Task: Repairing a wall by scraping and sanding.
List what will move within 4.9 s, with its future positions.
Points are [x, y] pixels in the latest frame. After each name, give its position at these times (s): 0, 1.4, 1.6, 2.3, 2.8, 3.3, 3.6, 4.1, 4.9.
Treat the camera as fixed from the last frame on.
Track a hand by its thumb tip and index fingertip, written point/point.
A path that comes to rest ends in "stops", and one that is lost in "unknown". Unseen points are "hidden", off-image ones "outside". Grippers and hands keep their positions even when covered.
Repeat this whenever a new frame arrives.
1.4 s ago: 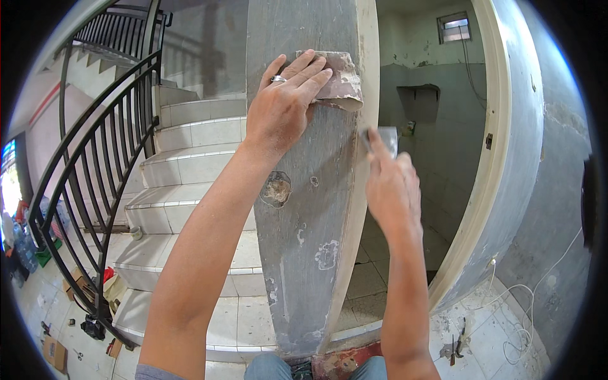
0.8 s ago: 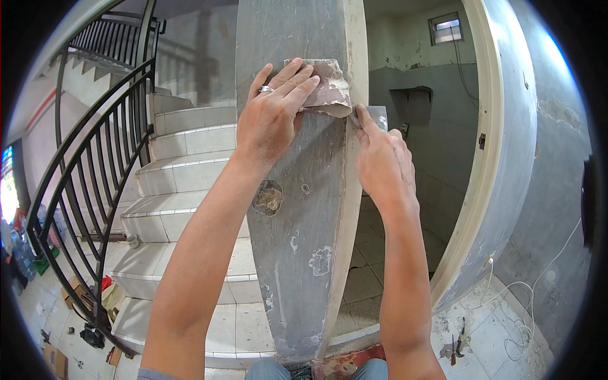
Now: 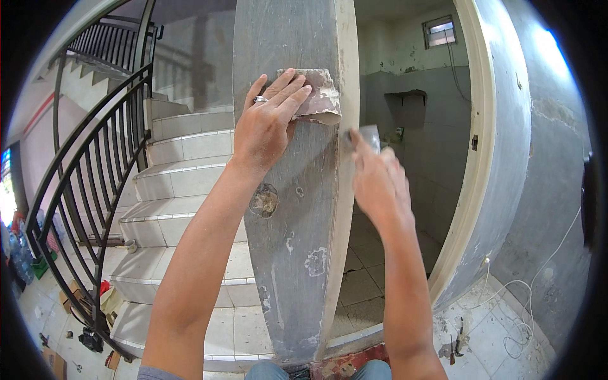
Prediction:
metal putty scraper: [366, 140] [367, 112] [369, 99] [368, 89] [368, 75] [370, 66] [368, 68] [367, 65] [366, 58]
right hand: [364, 155]/[357, 132] [369, 126]/[359, 105] [372, 116]/[362, 94] [365, 103]/[362, 86] [369, 88]/[360, 71] [366, 79]/[363, 65] [365, 79]/[360, 64] [366, 74]/[362, 61] [366, 69]/[361, 61]

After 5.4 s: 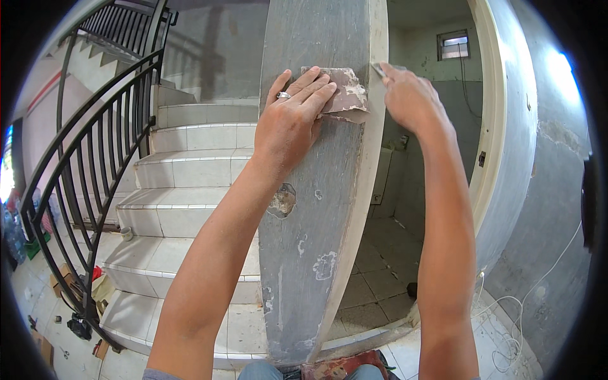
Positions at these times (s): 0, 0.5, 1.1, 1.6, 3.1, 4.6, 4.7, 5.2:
worn brown sandpaper sheet: [343, 93] [342, 95] [378, 72] [381, 52] [386, 88] [380, 50] [372, 48] [373, 45]
metal putty scraper: [390, 71] [392, 77] [381, 142] [383, 127] [383, 133] [387, 74] [382, 92] [380, 129]
left hand: [317, 112]/[335, 88] [316, 112]/[336, 87] [347, 82]/[370, 61] [348, 63]/[369, 44] [361, 94]/[376, 76] [344, 47]/[368, 38] [340, 46]/[365, 37] [339, 44]/[363, 36]
right hand: [392, 79]/[386, 68] [390, 81]/[386, 69] [381, 164]/[372, 138] [382, 150]/[375, 126] [376, 154]/[372, 132] [389, 92]/[380, 82] [385, 107]/[374, 93] [379, 142]/[370, 121]

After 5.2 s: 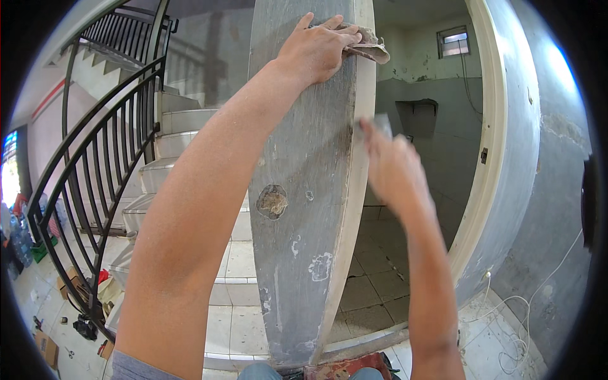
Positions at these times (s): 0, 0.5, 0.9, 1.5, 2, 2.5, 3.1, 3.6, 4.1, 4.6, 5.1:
worn brown sandpaper sheet: [366, 44] [363, 44] [370, 45] [375, 51] [379, 50] [375, 48] [374, 47] [376, 47] [375, 49] stops
metal putty scraper: [375, 128] [370, 156] [373, 185] [378, 171] [382, 187] [381, 178] [380, 175] [384, 157] [381, 166] [383, 151] [371, 200]
left hand: [332, 45]/[356, 36] [344, 45]/[360, 33] [344, 45]/[359, 33] [349, 43]/[362, 32] [351, 43]/[362, 33] [352, 43]/[363, 34] [349, 45]/[360, 36] [349, 45]/[360, 36] [350, 46]/[361, 37] [351, 45]/[361, 37] [346, 44]/[358, 35]
right hand: [375, 142]/[365, 121] [370, 177]/[366, 149] [372, 210]/[365, 183] [370, 195]/[367, 165] [373, 204]/[367, 171] [374, 197]/[369, 167] [375, 196]/[369, 163] [375, 180]/[370, 151] [375, 188]/[369, 158] [376, 176]/[370, 145] [365, 227]/[358, 193]

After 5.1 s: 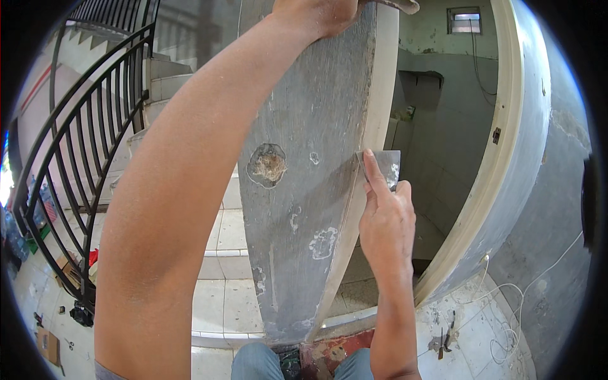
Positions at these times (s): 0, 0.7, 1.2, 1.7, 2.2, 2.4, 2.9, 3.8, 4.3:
worn brown sandpaper sheet: [397, 4] hidden hidden hidden hidden hidden hidden hidden [412, 10]
metal putty scraper: [383, 167] [381, 170] [384, 191] [385, 183] [385, 190] [385, 189] [393, 172] stops
right hand: [375, 198]/[368, 158] [372, 196]/[367, 155] [373, 213]/[369, 175] [372, 212]/[371, 171] [373, 216]/[372, 174] [373, 215]/[372, 174] [378, 202]/[376, 161] [377, 191]/[373, 154] [379, 192]/[378, 156]

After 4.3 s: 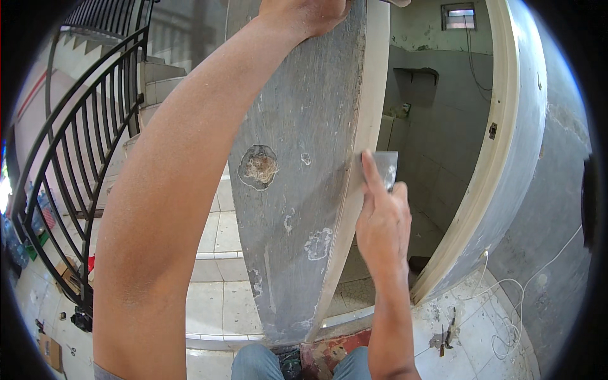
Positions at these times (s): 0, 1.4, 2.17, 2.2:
metal putty scraper: [381, 168] [367, 217] stops
right hand: [371, 190]/[368, 152] [354, 242]/[351, 203] [357, 238]/[352, 199] [356, 238]/[352, 200]

